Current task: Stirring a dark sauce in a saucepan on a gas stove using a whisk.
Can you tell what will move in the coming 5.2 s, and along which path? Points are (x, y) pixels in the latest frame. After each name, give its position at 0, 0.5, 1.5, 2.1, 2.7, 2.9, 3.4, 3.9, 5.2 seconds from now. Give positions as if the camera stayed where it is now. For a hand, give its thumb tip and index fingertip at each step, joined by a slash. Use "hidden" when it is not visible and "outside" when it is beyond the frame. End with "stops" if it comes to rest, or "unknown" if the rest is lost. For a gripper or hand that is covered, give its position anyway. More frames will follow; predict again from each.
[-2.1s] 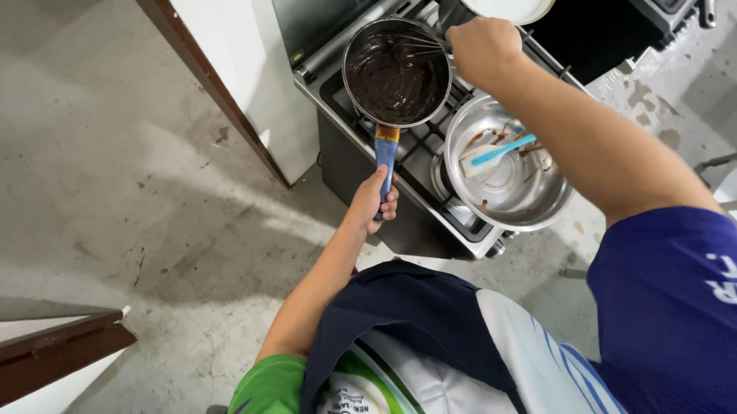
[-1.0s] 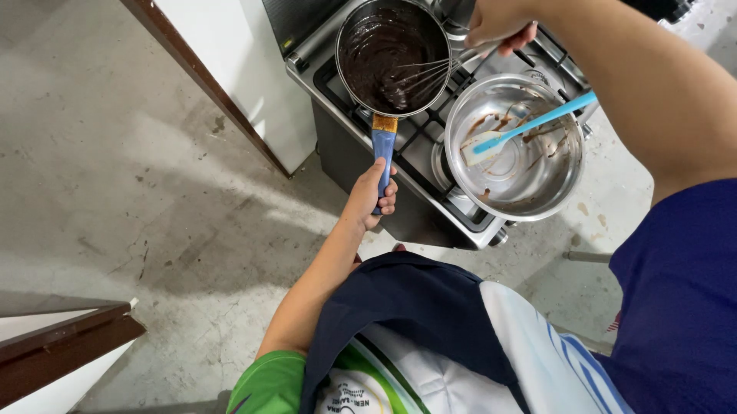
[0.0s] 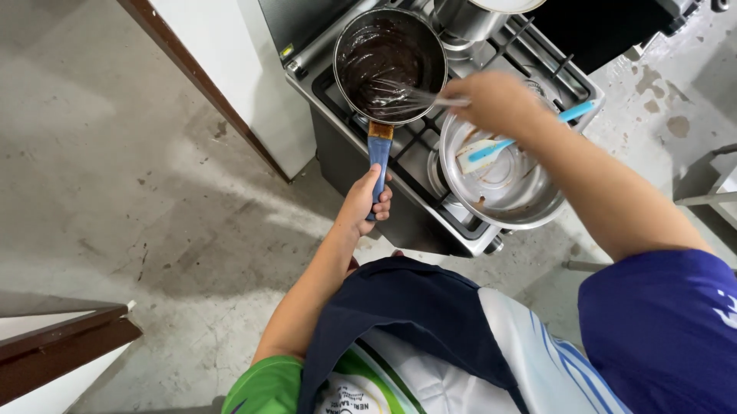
metal wire whisk: (428, 99) (421, 106) (404, 105) (417, 97) (417, 90) (409, 65) (423, 101) (432, 74) (432, 65)
right hand: (451, 110)/(448, 97) (441, 119)/(450, 112) (427, 118)/(429, 116) (439, 112)/(442, 112) (437, 109)/(442, 109) (431, 88)/(436, 91) (437, 123)/(438, 117) (447, 90)/(447, 74) (452, 79)/(451, 64)

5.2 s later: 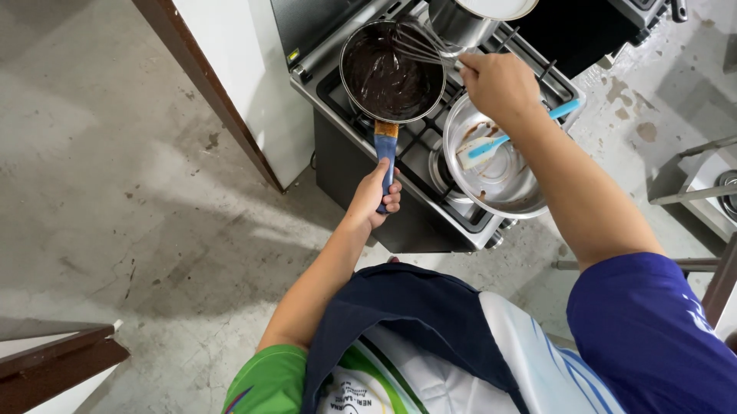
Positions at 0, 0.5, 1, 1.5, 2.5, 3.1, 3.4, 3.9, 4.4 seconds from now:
metal wire whisk: (444, 58) (436, 66) (431, 81) (444, 68) (437, 70) (441, 63) (450, 48) (447, 45) (441, 55)
right hand: (464, 70)/(462, 57) (453, 76)/(452, 66) (450, 91)/(450, 81) (464, 77)/(464, 65) (453, 76)/(453, 67) (463, 73)/(460, 60) (475, 59)/(473, 46) (471, 56)/(470, 42) (460, 63)/(459, 51)

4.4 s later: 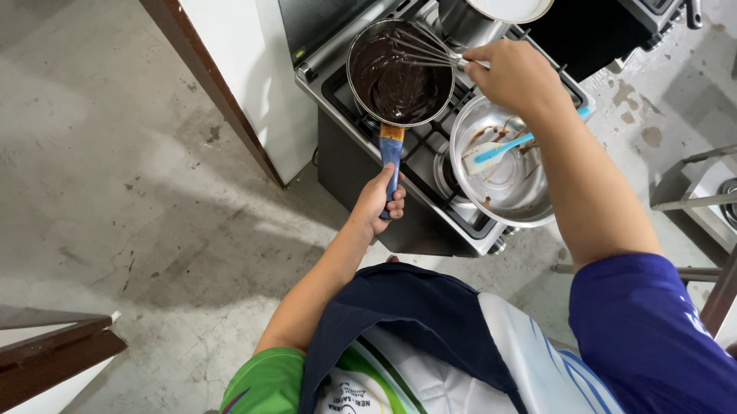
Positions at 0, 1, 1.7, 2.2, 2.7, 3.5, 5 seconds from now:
metal wire whisk: (449, 59) (430, 83) (419, 100) (437, 85) (411, 79) (448, 99) (466, 94)
right hand: (468, 68)/(468, 56) (449, 99)/(453, 98) (442, 109)/(444, 110) (450, 111)/(449, 109) (437, 102)/(430, 96) (469, 122)/(469, 119) (494, 111)/(481, 101)

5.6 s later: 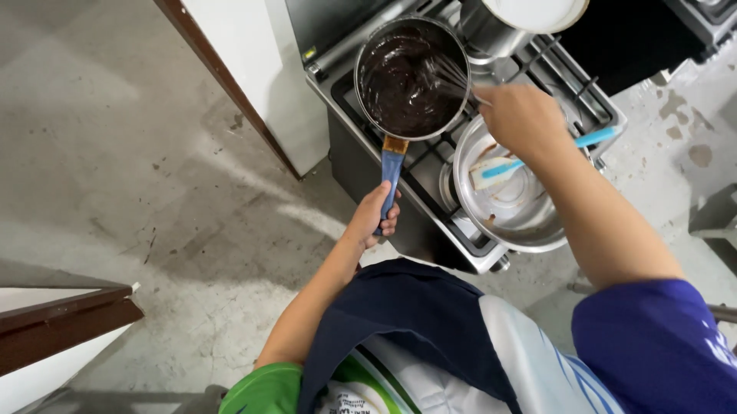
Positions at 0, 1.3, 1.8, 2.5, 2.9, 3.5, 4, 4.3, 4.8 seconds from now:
metal wire whisk: (465, 87) (438, 85) (424, 97) (414, 90) (438, 57) (475, 85) (470, 79) (464, 94) (437, 87)
right hand: (484, 107)/(473, 92) (455, 97)/(448, 81) (443, 107)/(432, 95) (450, 82)/(423, 82) (471, 32)/(465, 32) (497, 70)/(522, 71) (496, 74)/(493, 58) (496, 91)/(507, 83) (454, 100)/(462, 101)

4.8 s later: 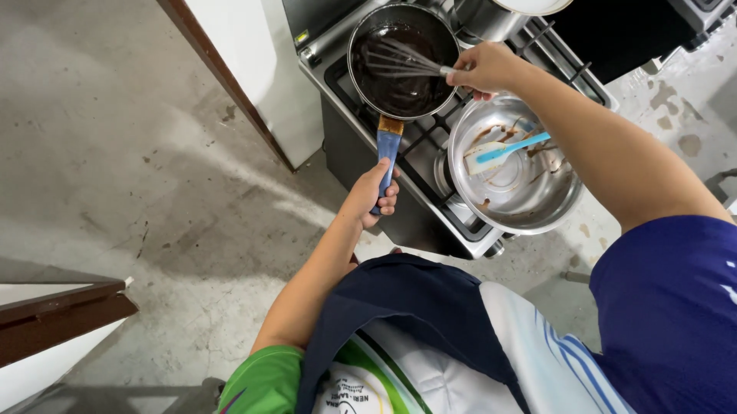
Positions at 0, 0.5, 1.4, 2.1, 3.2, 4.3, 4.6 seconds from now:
metal wire whisk: (431, 69) (452, 63) (464, 76) (429, 84) (439, 92) (470, 49) (454, 72)
right hand: (449, 82)/(457, 84) (463, 81)/(464, 70) (481, 101)/(479, 87) (455, 93)/(450, 82) (462, 103)/(455, 99) (496, 73)/(493, 46) (473, 90)/(470, 68)

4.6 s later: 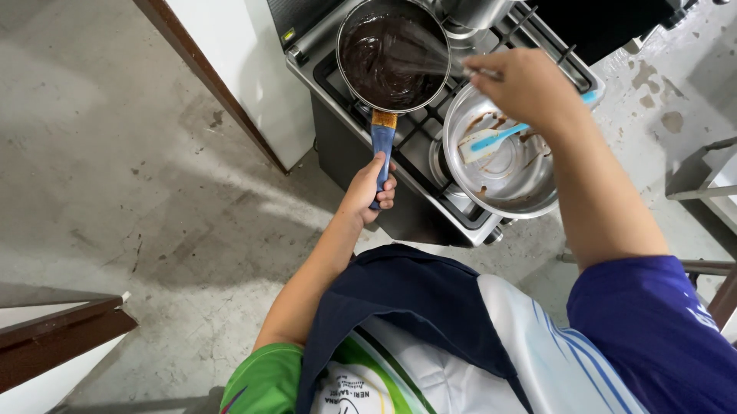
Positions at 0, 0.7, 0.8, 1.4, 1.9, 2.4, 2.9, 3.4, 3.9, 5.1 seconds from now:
metal wire whisk: (451, 63) (459, 28) (468, 26) (449, 60) (427, 67) (405, 97) (408, 82) (438, 98) stops
left hand: (379, 153)/(391, 169) (378, 154)/(390, 169) (379, 154)/(390, 169) (379, 154)/(391, 170) (380, 157)/(391, 171) (383, 158)/(393, 172) (389, 150)/(400, 165) (394, 167)/(406, 182) (367, 165)/(372, 167) (405, 139)/(390, 143)
right hand: (472, 80)/(467, 59) (482, 66)/(479, 39) (491, 61)/(489, 31) (471, 73)/(469, 52) (442, 97)/(441, 85) (435, 100)/(435, 98) (424, 111)/(424, 82) (630, 108)/(618, 119) (574, 133)/(553, 149) (608, 144)/(593, 154)

